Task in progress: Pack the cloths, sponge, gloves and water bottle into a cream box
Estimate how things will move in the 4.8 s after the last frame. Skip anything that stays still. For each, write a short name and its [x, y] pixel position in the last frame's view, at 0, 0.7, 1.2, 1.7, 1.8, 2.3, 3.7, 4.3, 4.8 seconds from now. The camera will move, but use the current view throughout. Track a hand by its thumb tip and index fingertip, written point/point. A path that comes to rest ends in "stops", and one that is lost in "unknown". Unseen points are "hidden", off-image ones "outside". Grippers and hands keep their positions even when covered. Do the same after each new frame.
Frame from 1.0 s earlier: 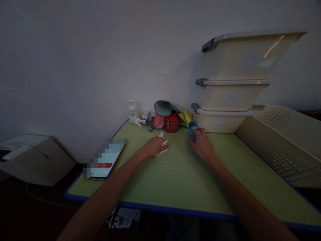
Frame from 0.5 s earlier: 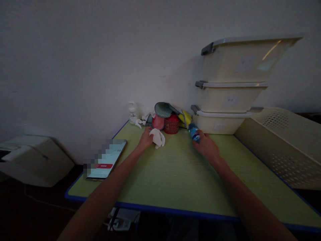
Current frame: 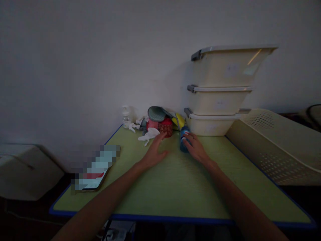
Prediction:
blue water bottle: [185, 139] [178, 136] [174, 138] stops
cream plastic box: [228, 69] [228, 69] [230, 71] [227, 69] [227, 69] [236, 51] [222, 140] [214, 151] [218, 155]
white box lid with grey handle: [232, 49] [232, 49] [236, 51] [233, 48] [233, 47] [248, 20] [228, 115] [217, 129] [223, 133]
left hand: [167, 150]/[166, 134] [178, 141]/[175, 133] [215, 82]/[199, 68] [209, 86]/[202, 72] [209, 86]/[202, 72] [217, 74]/[205, 59] [205, 149]/[191, 131] [201, 159]/[192, 142] [197, 162]/[191, 141]
right hand: [184, 139]/[182, 135] [192, 127]/[188, 123] [274, 55]/[274, 69] [242, 82]/[246, 91] [243, 82]/[244, 90] [259, 65]/[258, 70] [246, 151]/[251, 134] [235, 159]/[238, 145] [255, 154]/[247, 151]

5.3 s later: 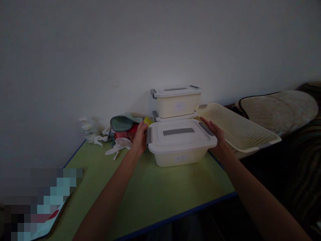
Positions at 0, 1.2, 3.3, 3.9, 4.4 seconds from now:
right hand: [208, 121]/[198, 119] [203, 128]/[201, 120] [203, 128]/[200, 124] [203, 126]/[205, 125] [209, 143]/[205, 136]

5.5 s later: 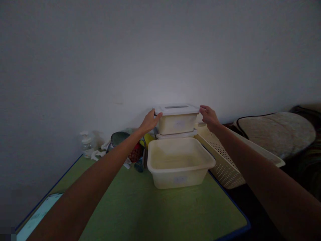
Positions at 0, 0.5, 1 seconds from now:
left hand: [161, 111]/[160, 113] [161, 112]/[154, 109] [160, 112]/[149, 107]

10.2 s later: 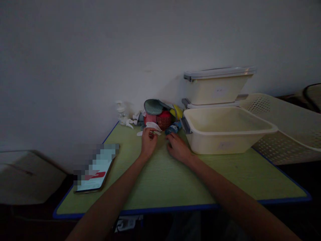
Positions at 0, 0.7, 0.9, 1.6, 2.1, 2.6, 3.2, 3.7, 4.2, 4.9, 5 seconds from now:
grey-green cloth: [154, 106] [157, 98] [158, 92] [162, 138] [162, 138] [160, 132] [148, 126] [147, 124] [149, 126] [142, 127] [142, 127]
left hand: [155, 134]/[156, 131] [152, 95]/[149, 95] [149, 78]/[148, 79] [154, 133]/[157, 134] [157, 151]/[162, 143] [147, 143]/[153, 141] [136, 129]/[137, 127] [150, 138]/[148, 131] [148, 134]/[144, 123] [169, 113]/[167, 106] [170, 116]/[167, 111]

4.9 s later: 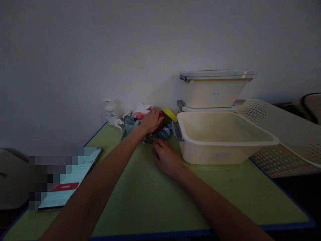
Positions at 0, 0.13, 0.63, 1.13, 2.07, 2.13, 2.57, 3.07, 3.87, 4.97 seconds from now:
red patterned rolled cloth pack: [159, 119] [159, 119] [157, 122] [155, 129] [152, 123] [155, 128] [154, 136] [147, 140] [150, 148] [147, 150]
left hand: [161, 114]/[161, 107] [163, 118]/[160, 112] [156, 130]/[159, 113] [154, 137]/[155, 123] [142, 123]/[145, 124] [144, 127]/[148, 128] [154, 145]/[151, 134] [156, 146]/[149, 134] [161, 159]/[154, 136] [158, 151]/[151, 136]
right hand: [156, 153]/[153, 150] [156, 154]/[152, 151] [159, 151]/[155, 147] [161, 149]/[158, 146] [152, 146]/[153, 133] [153, 143]/[153, 130] [155, 142]/[156, 132] [147, 154]/[152, 133] [146, 157]/[153, 132] [155, 149]/[155, 130]

